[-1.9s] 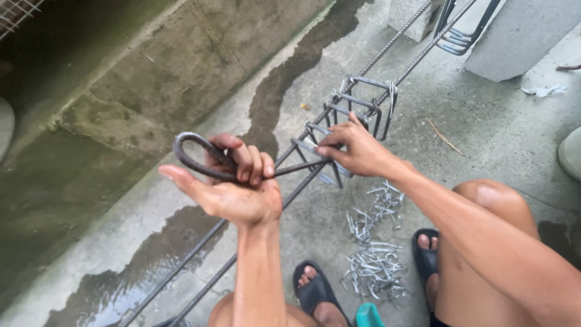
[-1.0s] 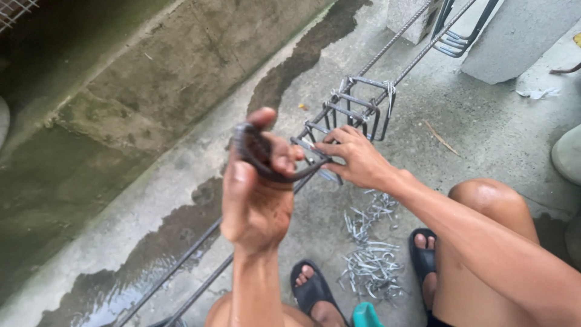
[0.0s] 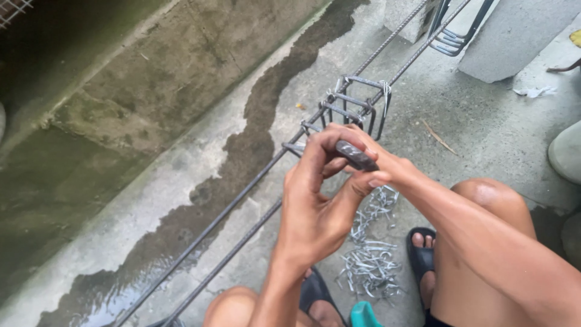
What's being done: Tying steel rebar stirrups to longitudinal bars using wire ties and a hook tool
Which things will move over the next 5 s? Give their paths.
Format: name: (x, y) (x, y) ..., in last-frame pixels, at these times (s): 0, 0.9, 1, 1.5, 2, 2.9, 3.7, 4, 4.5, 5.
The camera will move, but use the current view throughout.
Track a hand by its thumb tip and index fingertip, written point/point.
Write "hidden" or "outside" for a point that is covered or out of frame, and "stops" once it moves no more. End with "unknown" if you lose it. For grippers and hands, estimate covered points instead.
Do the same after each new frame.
rebar hook tool with loop handle: (360, 159) (352, 54) (344, 69) (382, 92) (414, 74) (415, 84) (340, 116) (270, 201) (304, 227) (298, 200)
square steel stirrup: (294, 150) (312, 151) (314, 151) (307, 152) (301, 153) hidden (329, 171) (311, 168) stops
left hand: (382, 180)/(363, 150) (380, 29)/(356, 52) (339, 20)/(311, 32) (417, 106)/(414, 92) (455, 81)/(440, 54) (436, 99)/(406, 96) (344, 80)/(333, 73) (203, 151)/(222, 145) (289, 174)/(292, 172) (303, 158)/(301, 147)
right hand: (335, 175)/(326, 153) (324, 164)/(317, 135) (321, 169)/(314, 141) (324, 170)/(318, 146) (320, 173)/(313, 141) (314, 177)/(309, 138) (311, 182)/(320, 163) (311, 160)/(317, 156) (319, 157)/(325, 157) (319, 153)/(325, 154)

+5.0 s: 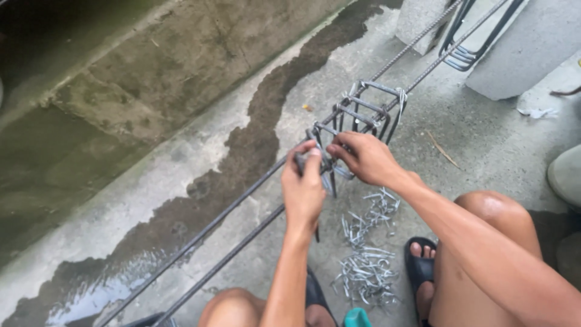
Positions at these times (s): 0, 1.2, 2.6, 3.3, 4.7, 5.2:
rebar hook tool with loop handle: (310, 195) (314, 183) (334, 233) (339, 235) (316, 200) (368, 222)
square steel stirrup: (321, 162) (327, 157) (331, 156) (334, 157) (330, 161) (330, 161)
left hand: (320, 154)/(318, 142) (332, 244)/(332, 217) (337, 268)/(344, 260) (345, 270)/(349, 261) (343, 247)/(329, 225) (365, 254)/(358, 240)
right hand: (332, 151)/(337, 153) (335, 150)/(333, 154) (333, 148)/(333, 148) (338, 149)/(336, 144) (322, 209)/(324, 218) (379, 233)/(364, 231)

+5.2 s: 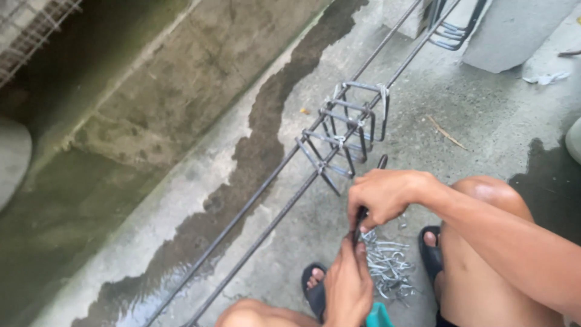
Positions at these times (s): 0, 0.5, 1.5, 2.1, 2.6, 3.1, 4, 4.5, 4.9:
rebar hook tool with loop handle: (360, 218) (326, 250) (328, 242) (280, 186) (275, 192) (287, 198) (334, 205) (335, 254) (318, 261)
left hand: (360, 250)/(354, 236) (350, 275)/(362, 270) (352, 264)/(361, 259) (292, 227)/(298, 213) (286, 225)/(304, 225) (288, 224)/(305, 230) (322, 239)/(298, 224) (334, 264)/(321, 268) (316, 281)/(312, 279)
right hand: (370, 229)/(356, 227) (331, 160)/(330, 153) (337, 155)/(338, 152) (326, 163)/(322, 150) (327, 167)/(323, 153) (335, 166)/(333, 145) (349, 221)/(342, 224) (370, 226)/(359, 199) (392, 250)/(410, 242)

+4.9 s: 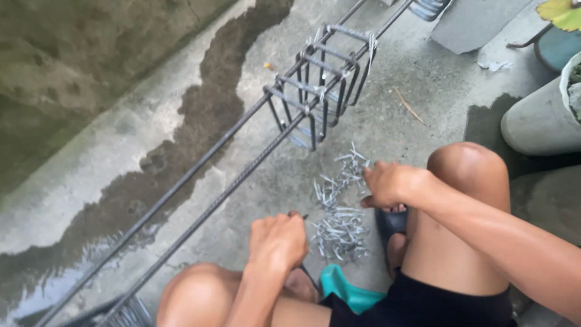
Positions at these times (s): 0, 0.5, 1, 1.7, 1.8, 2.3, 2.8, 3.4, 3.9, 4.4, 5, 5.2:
rebar hook tool with loop handle: (295, 216) (286, 213) (294, 205) (219, 150) (252, 148) (266, 140) (262, 141) (270, 144) (259, 176) (271, 153) (325, 147) (328, 143)
bent silver wire tie: hidden hidden hidden (310, 160) (313, 157) (302, 160) (301, 173) (299, 165) (307, 131) (330, 99) (361, 73) (361, 73)
left hand: (293, 236)/(288, 235) (289, 224)/(278, 230) (299, 210)/(289, 222) (245, 169)/(272, 171) (274, 168)/(284, 158) (296, 169)/(308, 165) (285, 168)/(295, 191) (283, 165)/(296, 170) (317, 181)/(327, 178) (294, 175)/(306, 176) (318, 180)/(329, 176) (320, 179)/(328, 171)
right hand: (366, 205)/(382, 198) (344, 248)/(342, 243) (330, 230)/(335, 231) (310, 144)/(299, 140) (315, 141)/(306, 140) (322, 153)/(306, 166) (314, 175)/(318, 197) (319, 171)/(316, 184) (322, 144)/(312, 148) (339, 119)/(328, 119) (380, 71)/(373, 98) (378, 70)/(373, 100)

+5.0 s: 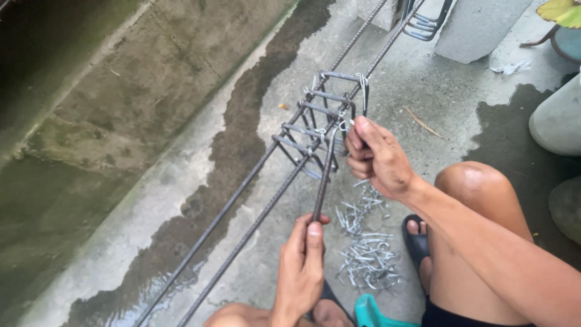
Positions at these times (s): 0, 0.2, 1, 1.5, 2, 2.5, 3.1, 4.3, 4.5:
rebar hook tool with loop handle: (321, 195) (324, 192) (348, 193) (367, 208) (354, 207) (361, 201) (342, 188) (328, 185) (290, 184)
bent silver wire tie: (346, 125) (346, 125) (355, 119) (367, 110) (362, 117) (362, 105) (352, 106) (365, 105) (333, 150)
left hand: (316, 229)/(329, 222) (318, 228)/(327, 217) (346, 252)/(348, 239) (361, 275)/(383, 245) (343, 269)/(371, 246) (360, 266)/(372, 233) (342, 245)/(338, 219) (319, 246)/(317, 231) (302, 227)/(305, 227)
right hand: (363, 122)/(361, 146) (361, 122)/(361, 148) (353, 127)/(343, 130) (370, 116)/(350, 119) (374, 119)/(346, 115) (382, 101)/(368, 130) (373, 103)/(367, 137) (374, 107)/(383, 128) (345, 150)/(348, 170)

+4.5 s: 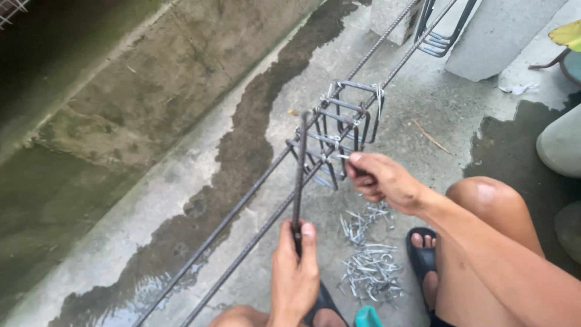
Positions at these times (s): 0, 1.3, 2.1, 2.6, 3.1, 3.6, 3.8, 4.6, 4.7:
rebar hook tool with loop handle: (299, 189) (298, 197) (309, 197) (349, 197) (350, 201) (357, 205) (367, 217) (375, 226) (376, 225)
bent silver wire tie: (342, 157) (330, 192) (328, 190) (324, 182) (331, 182) (336, 188) (323, 193) (327, 204) (322, 200)
left hand: (309, 231)/(312, 232) (323, 215)/(334, 215) (316, 226)/(319, 226) (331, 232)/(333, 215) (336, 235)/(343, 224) (316, 234)/(319, 205) (332, 236)/(315, 201) (321, 246)/(328, 225) (321, 244)/(325, 217)
right hand: (354, 158)/(356, 177) (336, 175)/(326, 188) (332, 177)/(319, 167) (332, 185)/(320, 179) (340, 175)/(324, 182) (337, 183)/(328, 192) (330, 195)/(324, 205) (333, 201)/(335, 214) (328, 196)/(326, 210)

